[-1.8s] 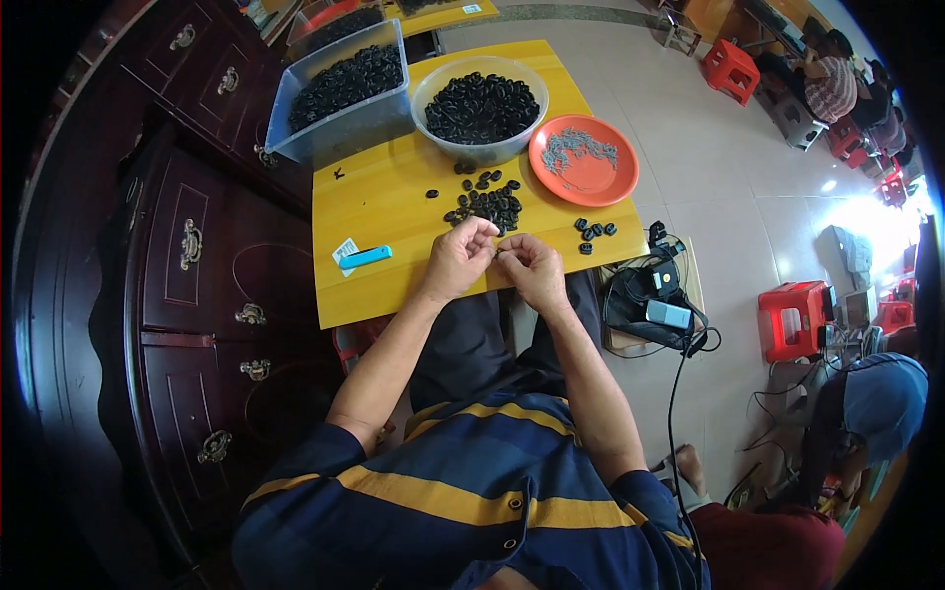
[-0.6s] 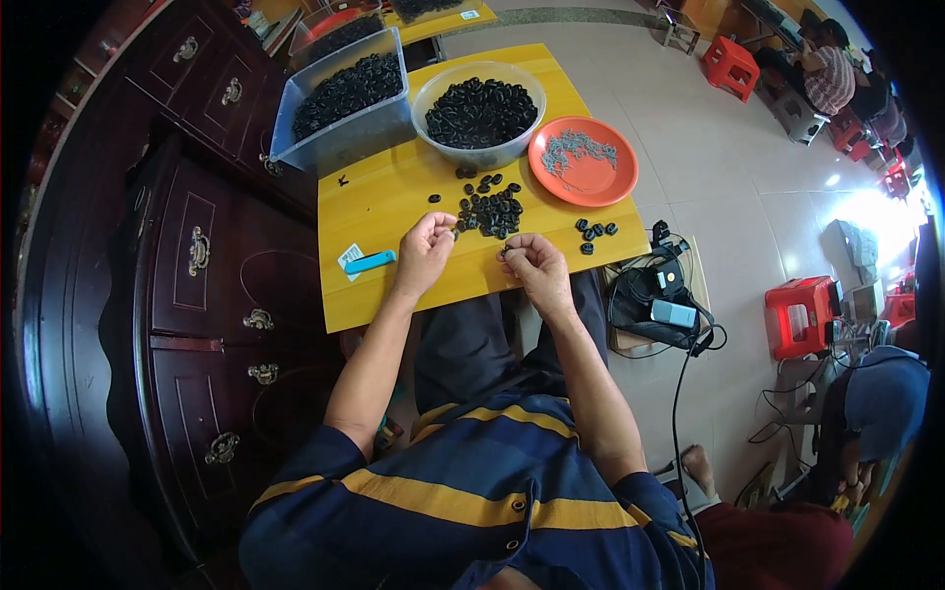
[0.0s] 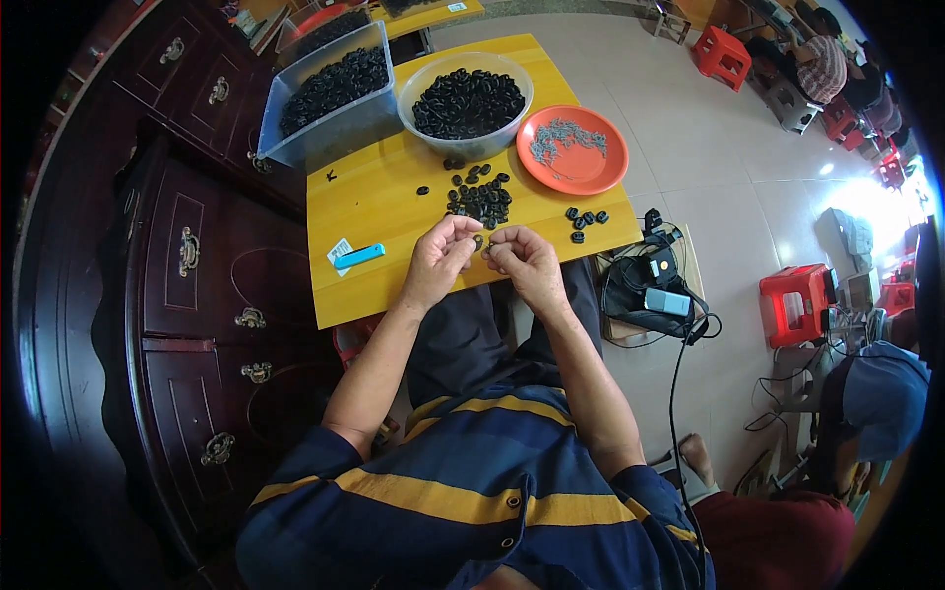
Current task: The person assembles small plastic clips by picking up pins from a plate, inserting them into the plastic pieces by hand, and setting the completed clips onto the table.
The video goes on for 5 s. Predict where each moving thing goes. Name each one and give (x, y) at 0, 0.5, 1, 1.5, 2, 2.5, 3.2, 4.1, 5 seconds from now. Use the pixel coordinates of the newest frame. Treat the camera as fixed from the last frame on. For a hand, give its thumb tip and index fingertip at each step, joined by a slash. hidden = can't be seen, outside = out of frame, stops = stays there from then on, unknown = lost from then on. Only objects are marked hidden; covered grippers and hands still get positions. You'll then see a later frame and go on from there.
black oval plastic clip piece: (489, 248) (490, 244) (493, 244) (495, 246) (494, 249) (495, 249) (555, 229) (566, 225) (566, 225)
black oval plastic clip piece: (477, 240) (486, 241) (492, 241) (495, 243) (494, 246) (495, 246) (555, 228) (566, 224) (566, 224)
left hand: (473, 243)/(480, 231) (478, 241)/(487, 232) (486, 244)/(496, 230) (499, 257)/(502, 225) (495, 256)/(498, 234) (497, 254)/(500, 238) (453, 236)/(449, 211) (452, 224)/(448, 220) (536, 224)/(538, 221)
right hand: (495, 252)/(491, 241) (496, 250)/(493, 241) (498, 245)/(495, 240) (504, 239)/(494, 245) (507, 241)/(501, 249) (509, 242)/(502, 251) (564, 223)/(567, 227) (505, 245)/(509, 243) (542, 229)/(540, 228)

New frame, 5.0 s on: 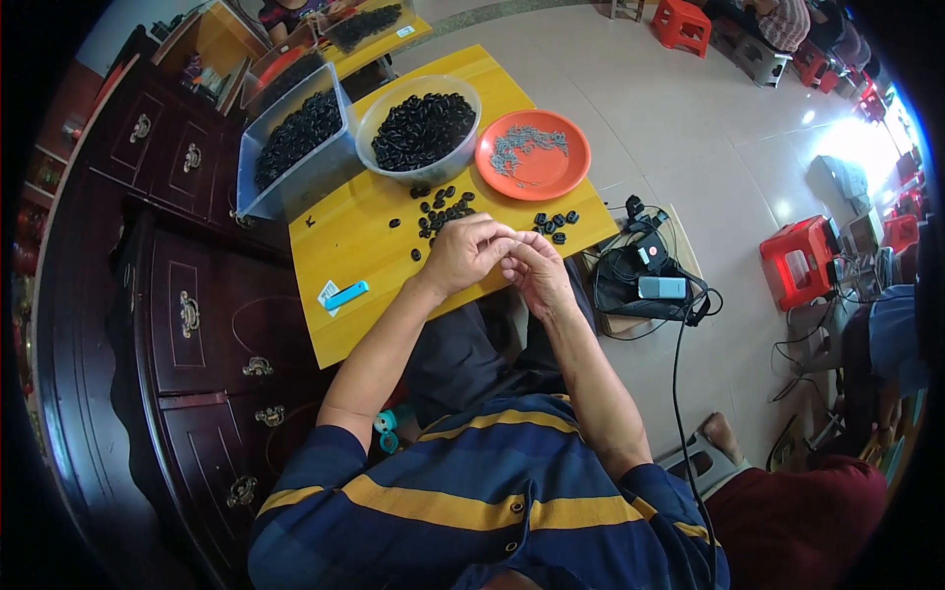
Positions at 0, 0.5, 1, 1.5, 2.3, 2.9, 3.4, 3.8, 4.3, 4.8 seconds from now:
black oval plastic clip piece: hidden (502, 256) (508, 254) (504, 253) (506, 254) (506, 256) (508, 251) (474, 263) stops
small metal pin: hidden hidden hidden hidden hidden hidden (512, 199) (456, 256) (462, 262) (464, 267)
left hand: (505, 238)/(507, 234) (533, 183)/(530, 180) (535, 176)/(528, 175) (532, 165)/(528, 164) (546, 175)/(546, 174) (547, 176)/(544, 173) (504, 203)/(505, 198) (454, 266)/(455, 260) (458, 266)/(457, 254) (459, 266)/(458, 253)
right hand: (514, 241)/(512, 240) (506, 253)/(501, 248) (510, 250)/(508, 254) (507, 252)/(504, 251) (507, 253)/(505, 254) (509, 254)/(506, 255) (511, 248)/(510, 251) (477, 263)/(476, 261) (474, 266)/(471, 263) (473, 270)/(470, 267)

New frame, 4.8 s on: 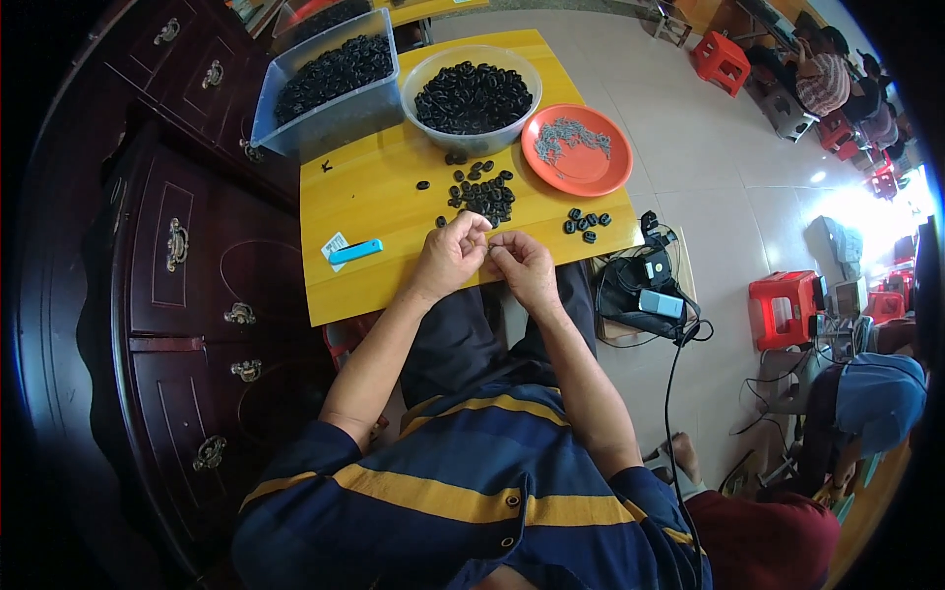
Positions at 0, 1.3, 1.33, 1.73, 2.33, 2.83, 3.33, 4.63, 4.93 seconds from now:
black oval plastic clip piece: (490, 246) (497, 242) (496, 241) (519, 223) (524, 223) (518, 235) (496, 248) stops
black oval plastic clip piece: (440, 221) (448, 228) (452, 230) (518, 282) (535, 291) (494, 252) (482, 242) (490, 247) (494, 250)
left hand: (483, 243)/(485, 230) (447, 234)/(442, 228) (449, 236)/(445, 231) (512, 286)/(516, 276) (527, 291)/(535, 281) (488, 257)/(501, 240) (481, 254)/(484, 231) (500, 262)/(505, 225) (500, 260)/(504, 235)
right hand: (494, 250)/(491, 246) (499, 241)/(498, 240) (499, 241)/(498, 240) (524, 227)/(518, 219) (533, 225)/(528, 218) (524, 235)/(522, 227) (500, 249)/(497, 241) (500, 241)/(491, 247) (506, 245)/(501, 250)

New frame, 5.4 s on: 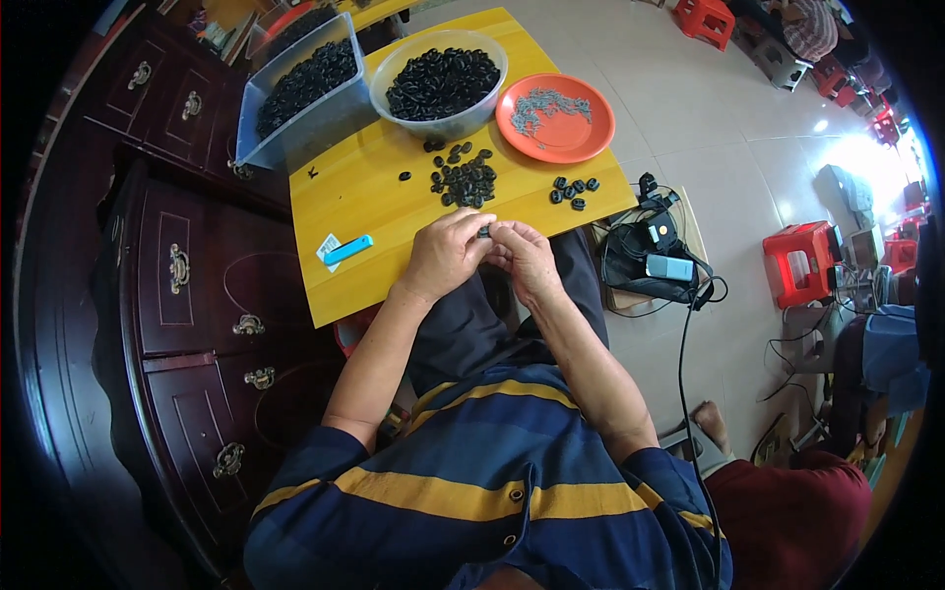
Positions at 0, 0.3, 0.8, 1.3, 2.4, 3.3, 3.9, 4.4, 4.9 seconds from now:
black oval plastic clip piece: (484, 232) (481, 227) (494, 227) (518, 233) (543, 185) stops
black oval plastic clip piece: (483, 230) (480, 226) (493, 225) (517, 232) (543, 184) stops
left hand: (488, 239)/(491, 217) (482, 238)/(483, 217) (492, 234)/(497, 216) (517, 241)/(517, 228) (490, 213)/(492, 201) (504, 253)/(501, 245) (504, 197)/(505, 199) (506, 164)/(505, 166) (528, 150)/(518, 147)
right hand: (494, 225)/(492, 233) (491, 224)/(486, 229) (504, 225)/(499, 231) (533, 236)/(523, 243) (512, 200)/(505, 212) (514, 194)/(508, 204) (507, 211)/(504, 207) (500, 218)/(501, 219) (494, 223)/(500, 226)

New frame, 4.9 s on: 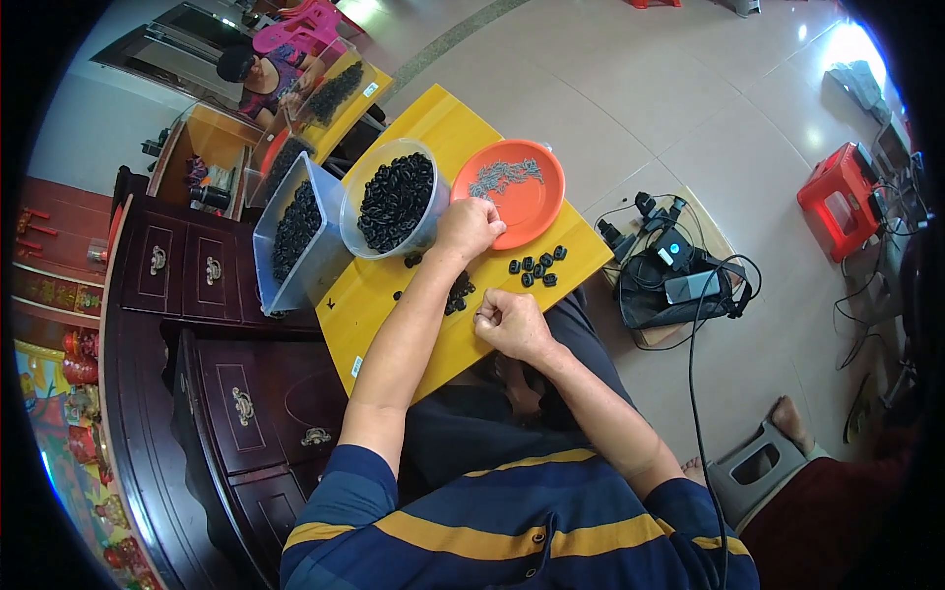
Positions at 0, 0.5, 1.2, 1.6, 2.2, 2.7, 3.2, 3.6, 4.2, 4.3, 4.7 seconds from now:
black oval plastic clip piece: (483, 316) (480, 303) (487, 300) (490, 298) (489, 298) (487, 298) (486, 296) (486, 298) (486, 291) stops
left hand: (501, 228)/(492, 227) (502, 215)/(499, 214) (494, 228)/(493, 225) (470, 306)/(472, 305) (466, 301)/(468, 294) (471, 300)/(469, 288) (475, 299)/(471, 287) (475, 300)/(473, 290) (470, 299)/(468, 283) (451, 305)/(449, 290) (464, 313)/(461, 295)
right hand: (482, 316)/(489, 317) (474, 312)/(486, 303) (486, 303)/(485, 298) (491, 296)/(490, 294) (493, 294)/(494, 298) (491, 299)/(490, 296) (490, 299)/(489, 295) (490, 298)/(489, 294) (489, 295)/(489, 290) stops

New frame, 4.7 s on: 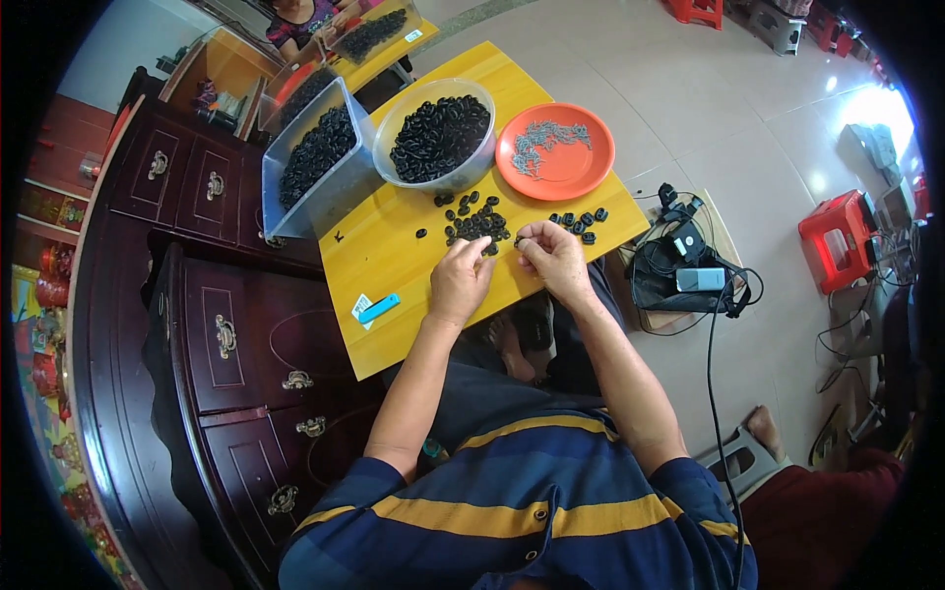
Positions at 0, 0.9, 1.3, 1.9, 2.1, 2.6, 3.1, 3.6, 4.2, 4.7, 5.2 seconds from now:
black oval plastic clip piece: (518, 240) (518, 239) (520, 239) (529, 231) (530, 226) (525, 234) (503, 272) (501, 274) (506, 268) (510, 271) (516, 270)
black oval plastic clip piece: (489, 249) (481, 231) (461, 230) (504, 254) (529, 276) (535, 296) (482, 264) (490, 273) (505, 266) (508, 268) (514, 268)
left hand: (489, 261)/(489, 242) (476, 232)/(480, 225) (460, 230)/(463, 224) (505, 257)/(503, 246) (532, 283)/(532, 264) (532, 299)/(539, 285) (485, 273)/(482, 252) (493, 284)/(490, 262) (508, 284)/(503, 246) (513, 279)/(513, 254) (521, 279)/(519, 259)
right hand: (520, 241)/(519, 238) (521, 243)/(520, 239) (522, 243)/(521, 238) (534, 232)/(534, 226) (533, 229)/(533, 222) (529, 238)/(529, 231) (508, 269)/(506, 262) (505, 275)/(504, 268) (513, 264)/(509, 266) (524, 264)/(517, 267) (528, 263)/(526, 269)

